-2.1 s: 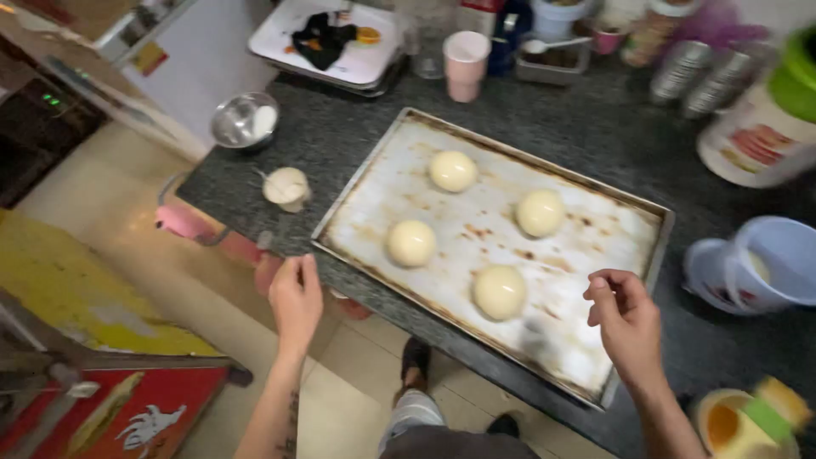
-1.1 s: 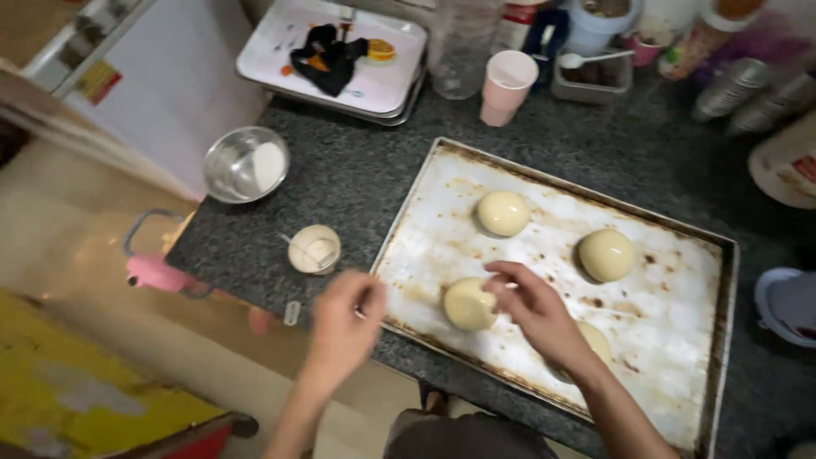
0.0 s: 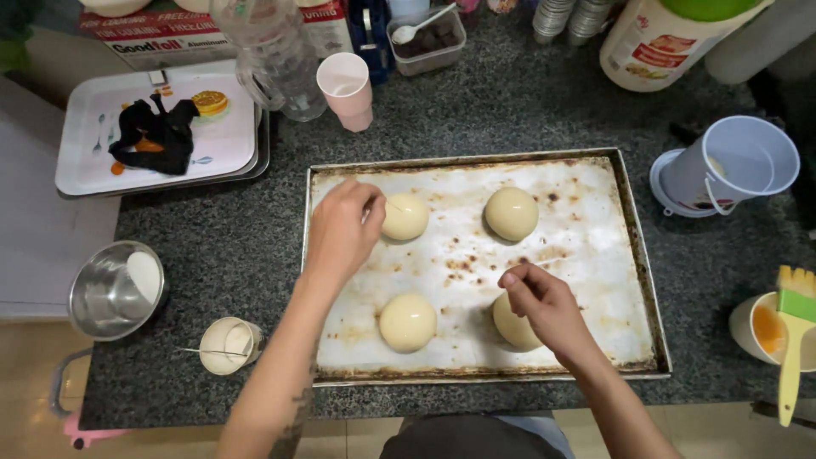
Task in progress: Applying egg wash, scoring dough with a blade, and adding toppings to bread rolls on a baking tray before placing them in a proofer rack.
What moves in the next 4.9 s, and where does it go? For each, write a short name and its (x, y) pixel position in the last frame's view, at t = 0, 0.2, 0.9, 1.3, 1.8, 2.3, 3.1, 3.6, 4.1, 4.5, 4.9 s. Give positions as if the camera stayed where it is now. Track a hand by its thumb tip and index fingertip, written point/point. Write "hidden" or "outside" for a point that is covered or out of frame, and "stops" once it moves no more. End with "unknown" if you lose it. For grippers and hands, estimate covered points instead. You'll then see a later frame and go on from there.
left hand: (380, 203)/(379, 203) (378, 189)/(374, 191) (383, 190)/(376, 195) (386, 193)/(378, 197) (384, 200)/(377, 202) (383, 192)/(374, 195) (459, 196)/(446, 201) (449, 204)/(439, 207) (443, 201)/(431, 206) (393, 254)/(388, 256) (385, 283)/(379, 288)
right hand: (505, 278)/(500, 286) (510, 276)/(504, 286) (519, 278)/(508, 286) (521, 280)/(510, 288) (521, 281)/(510, 289) (527, 281)/(515, 289) (545, 292)/(533, 299) (550, 292)/(538, 299) (546, 291)/(534, 299) (523, 281)/(513, 289) (522, 277)/(514, 284)

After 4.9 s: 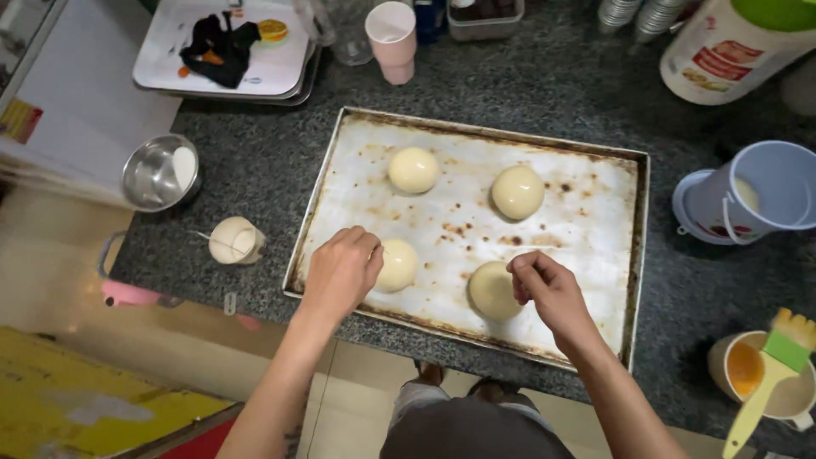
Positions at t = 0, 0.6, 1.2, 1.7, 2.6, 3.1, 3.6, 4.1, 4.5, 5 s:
left hand: (379, 251)/(373, 256) (385, 249)/(376, 258) (390, 254)/(381, 261) (402, 249)/(394, 254) (486, 266)/(474, 275) (485, 267)/(479, 274) (480, 269)/(470, 276) (228, 286)/(238, 292) (199, 307)/(203, 309) (203, 307)/(202, 308)
right hand: (517, 263)/(507, 270) (521, 263)/(511, 272) (523, 264)/(513, 274) (541, 264)/(529, 274) (567, 274)/(557, 282) (573, 273)/(563, 281) (572, 273)/(560, 281) (466, 253)/(458, 261) (390, 250)/(384, 260) (379, 254)/(375, 265)

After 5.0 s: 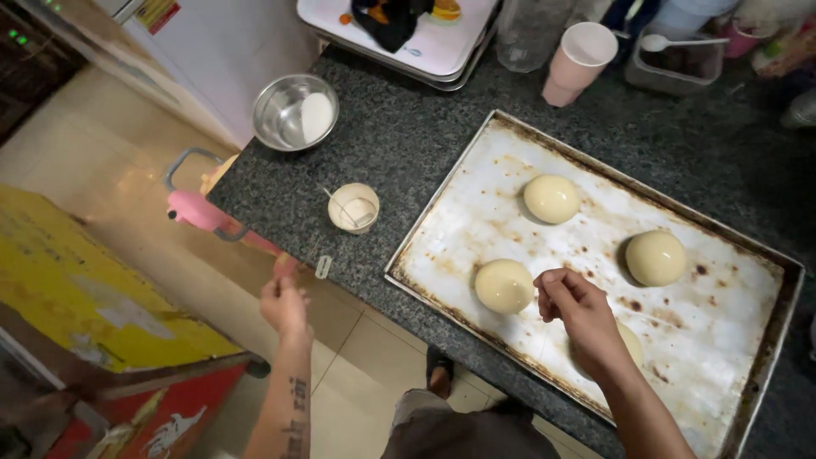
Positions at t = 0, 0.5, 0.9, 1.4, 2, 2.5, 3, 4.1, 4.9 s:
small light blue plastic bucket: outside outside outside outside (799, 197) (746, 207) (723, 204) (768, 221) (779, 248)
left hand: (287, 278)/(282, 278) (507, 233)/(515, 246) (647, 197)/(655, 186) (598, 204)/(598, 199) (655, 212)/(652, 220) (678, 207)/(683, 204) (522, 119)/(526, 115) (632, 240)/(630, 250) (625, 139)/(641, 131)
right hand: (546, 276)/(535, 285) (700, 264)/(684, 267) outside outside (734, 218)/(756, 253) (709, 228)/(723, 259) (715, 229)/(722, 259) (718, 244)/(733, 277) (751, 273)/(760, 304)

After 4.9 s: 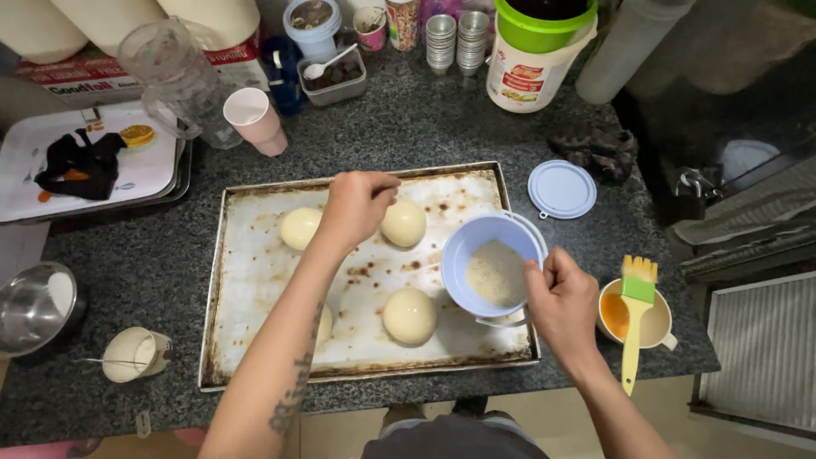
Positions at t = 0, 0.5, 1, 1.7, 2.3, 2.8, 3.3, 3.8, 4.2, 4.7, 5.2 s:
small light blue plastic bucket: (492, 265) (493, 265) (491, 268) (434, 281) (393, 269) (401, 266) (373, 283) (392, 278) (397, 274) (401, 283) (433, 275)
left hand: (392, 198)/(401, 186) (383, 197)/(393, 191) (434, 235)/(451, 222) (442, 296)/(449, 290) (283, 256)/(288, 248) (271, 266)/(283, 258) (389, 292)/(393, 301) (312, 252)/(313, 239) (290, 268)/(293, 260) (404, 292)/(409, 291) (412, 268)/(416, 260)
right hand: (528, 267)/(545, 291) (531, 267)/(549, 293) (525, 269)/(542, 294) (467, 270)/(487, 290) (439, 252)/(460, 274) (445, 252)/(467, 273) (413, 271)/(436, 288) (433, 262)/(455, 281) (442, 259)/(463, 278) (441, 269)/(464, 287) (474, 261)/(494, 281)

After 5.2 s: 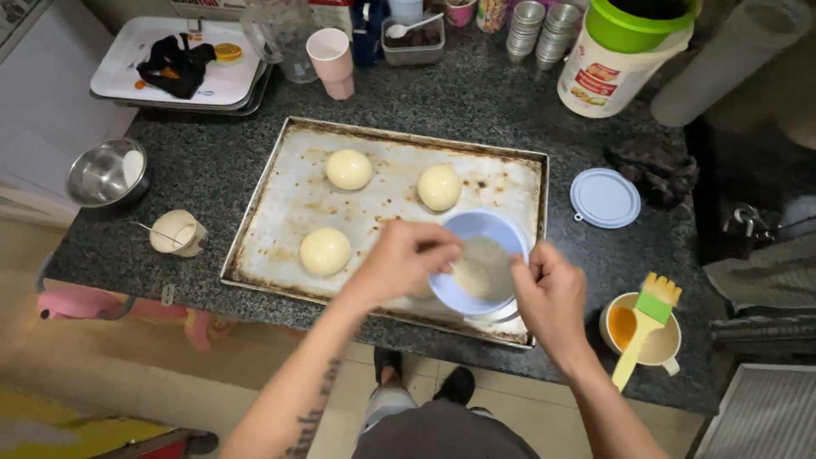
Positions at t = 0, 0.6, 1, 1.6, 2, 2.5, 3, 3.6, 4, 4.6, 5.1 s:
metal baking tray with dough rolls: (393, 226) (393, 226) (393, 226) (393, 226) (393, 226) (393, 226) (393, 226) (393, 226) (418, 322) (519, 445) hidden
small light blue plastic bucket: (478, 264) (509, 248) (514, 253) (500, 278) (498, 258) (526, 164) (572, 177) (692, 178) stops
left hand: (456, 254)/(461, 247) (389, 240)/(397, 234) (388, 239)/(400, 233) (494, 301)/(511, 298) (482, 286)/(502, 289) (345, 261)/(355, 252) (289, 266)/(295, 261) (306, 244)/(297, 236) (288, 254)/(285, 254) (292, 307)/(296, 330) (252, 422)/(265, 430)
right hand: (515, 261)/(531, 286) (549, 249)/(562, 276) (554, 255)/(567, 282) (531, 282)/(548, 304) (532, 259)/(547, 278) (542, 180)/(543, 184) (606, 191)/(583, 209) (603, 329)/(584, 341) (547, 380)/(534, 388) (563, 343)/(550, 343) (605, 388)/(595, 407)

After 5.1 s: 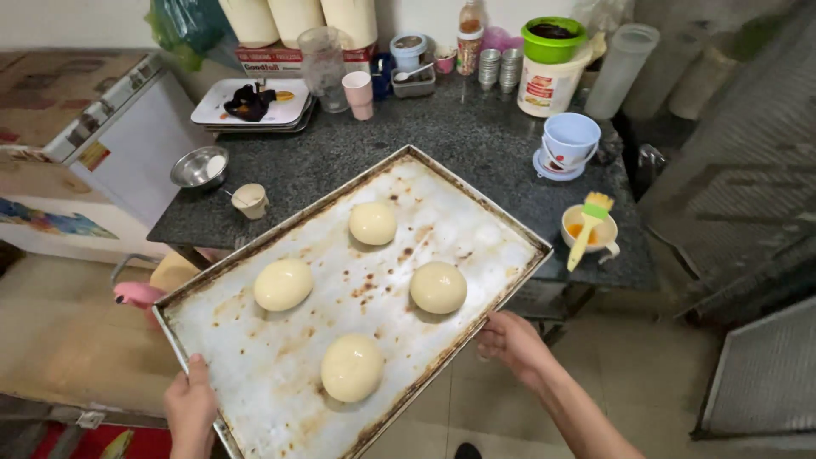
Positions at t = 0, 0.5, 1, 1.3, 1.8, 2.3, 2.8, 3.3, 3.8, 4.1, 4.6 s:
metal baking tray with dough rolls: (354, 300) outside outside outside outside outside outside outside outside outside outside
left hand: (195, 360)/(209, 379) (175, 414)/(194, 422) (349, 385)/(349, 391) (478, 407)/(470, 419) (631, 396)/(609, 402) (780, 354)/(747, 369) (795, 334)/(773, 348) (802, 291)/(787, 302) outside outside outside
right hand: (490, 310)/(484, 328) outside outside outside outside outside outside outside outside outside outside

